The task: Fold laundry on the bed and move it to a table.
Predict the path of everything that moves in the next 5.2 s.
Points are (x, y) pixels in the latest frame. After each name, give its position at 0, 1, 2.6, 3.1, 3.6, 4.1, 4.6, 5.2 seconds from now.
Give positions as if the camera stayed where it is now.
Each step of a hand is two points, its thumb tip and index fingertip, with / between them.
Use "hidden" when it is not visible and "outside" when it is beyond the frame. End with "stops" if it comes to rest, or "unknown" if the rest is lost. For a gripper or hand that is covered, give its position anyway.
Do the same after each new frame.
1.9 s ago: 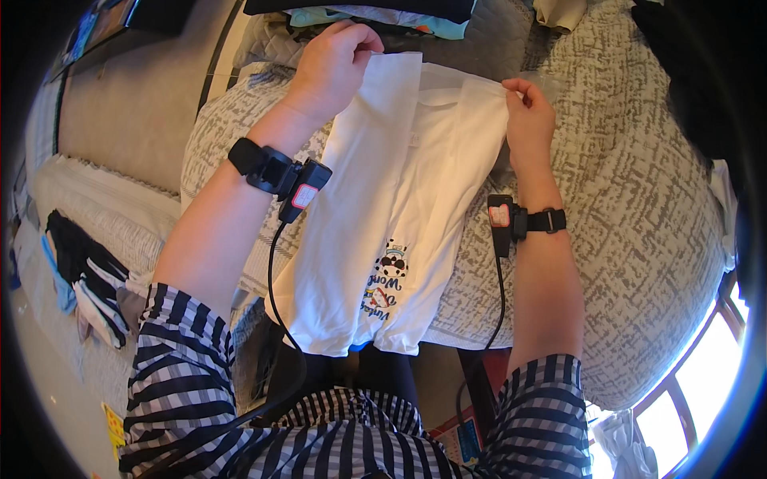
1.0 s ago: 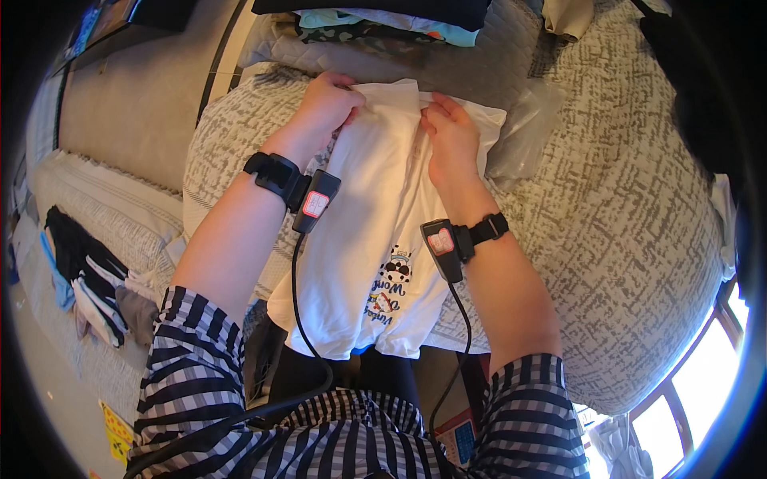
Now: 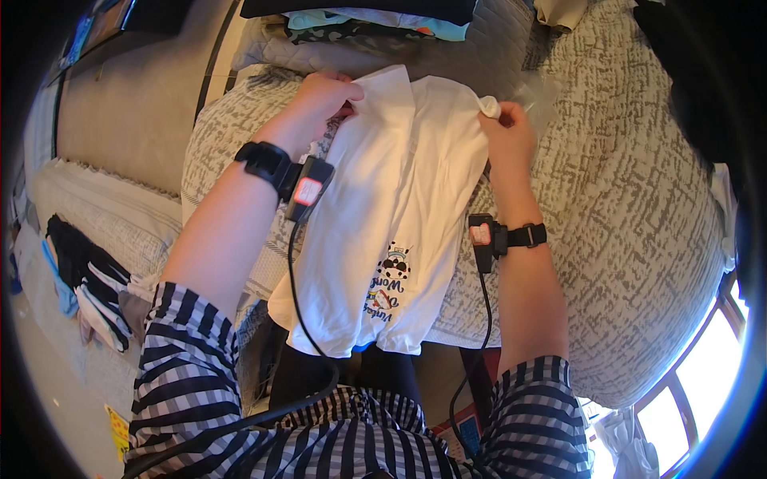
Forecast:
white T-shirt with blue collar: (386, 213) (370, 253) (378, 251) (378, 257) (377, 257) (374, 258) (381, 257) (383, 239)
left hand: (366, 92)/(359, 91) (316, 240)/(331, 222) (334, 193)/(316, 186) (326, 240)/(333, 225) (312, 266)/(307, 247) (284, 311)/(315, 306) (316, 310)/(329, 298) (319, 209)/(288, 183)
right hand: (481, 118)/(490, 113) (434, 261)/(427, 247) (452, 247)/(456, 252) (468, 263)/(459, 263) (451, 283)/(442, 289) (442, 326)/(427, 311) (452, 306)/(440, 290) (460, 252)/(492, 234)

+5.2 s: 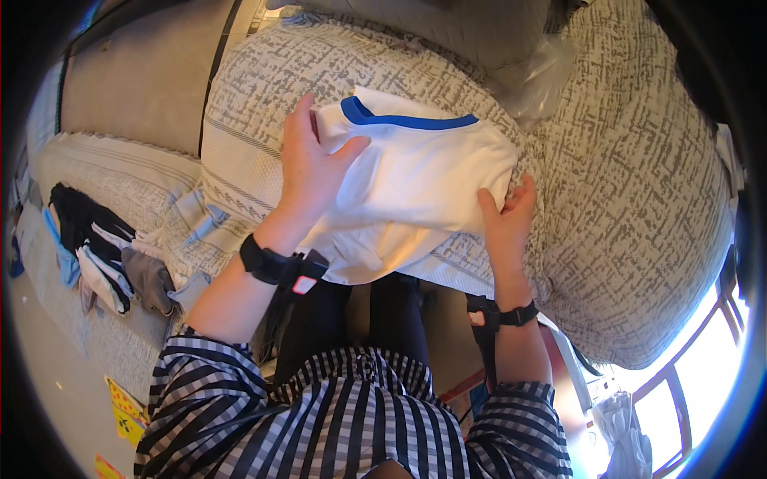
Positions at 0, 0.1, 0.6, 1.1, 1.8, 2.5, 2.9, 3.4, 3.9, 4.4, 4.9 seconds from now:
white T-shirt with blue collar: (413, 170) (411, 169) (424, 165) (421, 167) (375, 208) (400, 229) (407, 212) (398, 200) (377, 200) (407, 202) (389, 219)
left hand: (353, 132)/(322, 107) (356, 133)/(334, 102) (346, 127)/(332, 117) (373, 151)/(363, 138) (301, 197)/(290, 174) (415, 196)/(417, 186) (366, 262)/(372, 257) (415, 281)/(430, 271) (403, 255)/(439, 206) (430, 241)/(431, 222) (425, 187)/(434, 162)
right hand: (488, 190)/(518, 177) (487, 182)/(526, 162) (512, 178)/(516, 174) (484, 180)/(513, 167) (448, 238)/(478, 212) (435, 252)/(447, 249) (392, 275)/(435, 233) (408, 275)/(451, 224) (445, 248)/(477, 210) (417, 265)/(413, 235) (425, 239)/(436, 214)

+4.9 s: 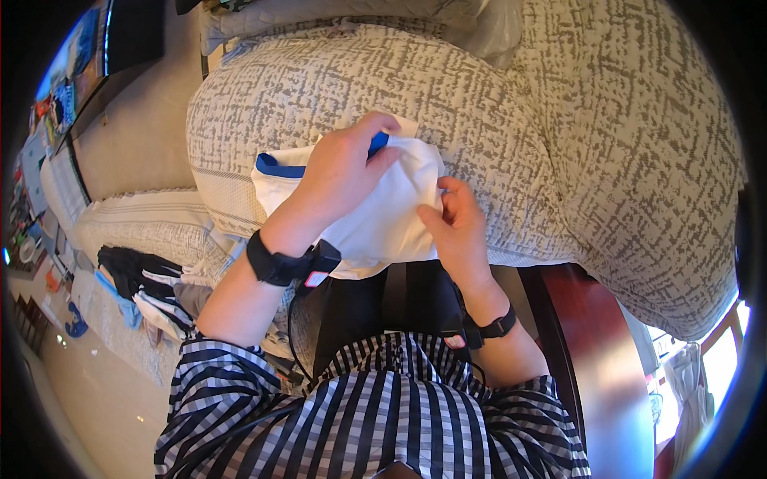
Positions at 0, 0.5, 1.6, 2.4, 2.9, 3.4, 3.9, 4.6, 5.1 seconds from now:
white T-shirt with blue collar: (366, 210) (351, 200) (343, 195) outside outside outside stops
left hand: (393, 167)/(395, 138) (383, 227)/(375, 179) (291, 210)/(278, 187) outside unknown
right hand: (413, 220)/(425, 190) (410, 201)/(417, 159) (425, 179)/(444, 169) unknown

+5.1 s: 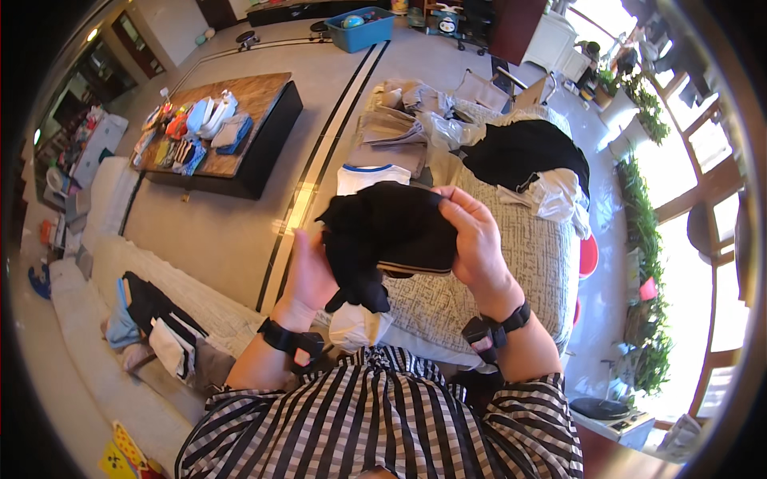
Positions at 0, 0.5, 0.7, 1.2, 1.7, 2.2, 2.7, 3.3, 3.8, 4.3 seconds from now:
black garment with striped trim: (381, 234) (368, 220) (353, 220) (273, 263) (269, 261) (371, 253) (430, 303) (408, 309) (430, 299) (407, 307)
left hand: (320, 228)/(353, 211) (314, 234)/(315, 222) (295, 208)/(296, 192) (294, 203)/(277, 165) (179, 199)/(189, 178) (292, 252)/(301, 216) (285, 327)/(287, 327) (367, 350)/(362, 352) (369, 343)/(365, 343) (369, 353)/(370, 351)
right hand: (437, 203)/(426, 199) (502, 121)/(482, 128) (598, 94)/(576, 86) (189, 130)/(198, 143) (351, 259)/(343, 229) (362, 306)/(373, 266) (482, 304)/(495, 289) (412, 332)/(420, 307) (427, 340)/(443, 313) (405, 337)/(417, 313)

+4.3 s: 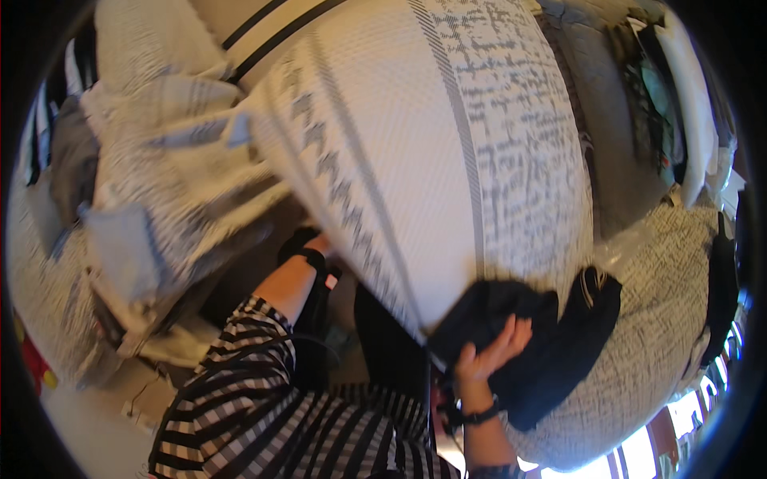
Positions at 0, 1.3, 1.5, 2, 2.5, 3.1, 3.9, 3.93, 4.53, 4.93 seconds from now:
black garment with striped trim: (539, 347) (557, 352) stops
small cream garment: hidden outside outside hidden hidden hidden hidden hidden (609, 235) (570, 174)
left hand: (355, 236)/(356, 228) (349, 370)/(362, 360) (419, 354)/(417, 331) unknown
right hand: (465, 344)/(511, 317) outside outside/(630, 473) unknown

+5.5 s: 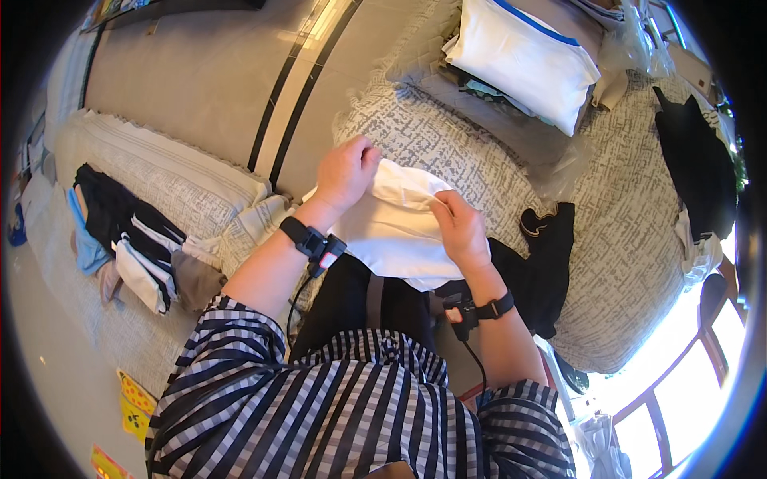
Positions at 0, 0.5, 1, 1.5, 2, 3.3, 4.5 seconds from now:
small cream garment: (395, 225) (416, 216) (413, 212) (473, 167) (428, 185) (445, 159) (322, 362)
left hand: (376, 156)/(371, 156) (392, 182)/(397, 176) (373, 159)/(381, 151) (329, 165)/(334, 156) (359, 206)/(367, 182) (412, 196)/(428, 189) (278, 400)/(298, 375)
right hand: (431, 205)/(435, 201) (481, 192)/(481, 184) (478, 246)/(470, 240) (528, 261)/(532, 244) (486, 244)/(481, 244) (512, 195)/(512, 184) (381, 324)/(369, 327)

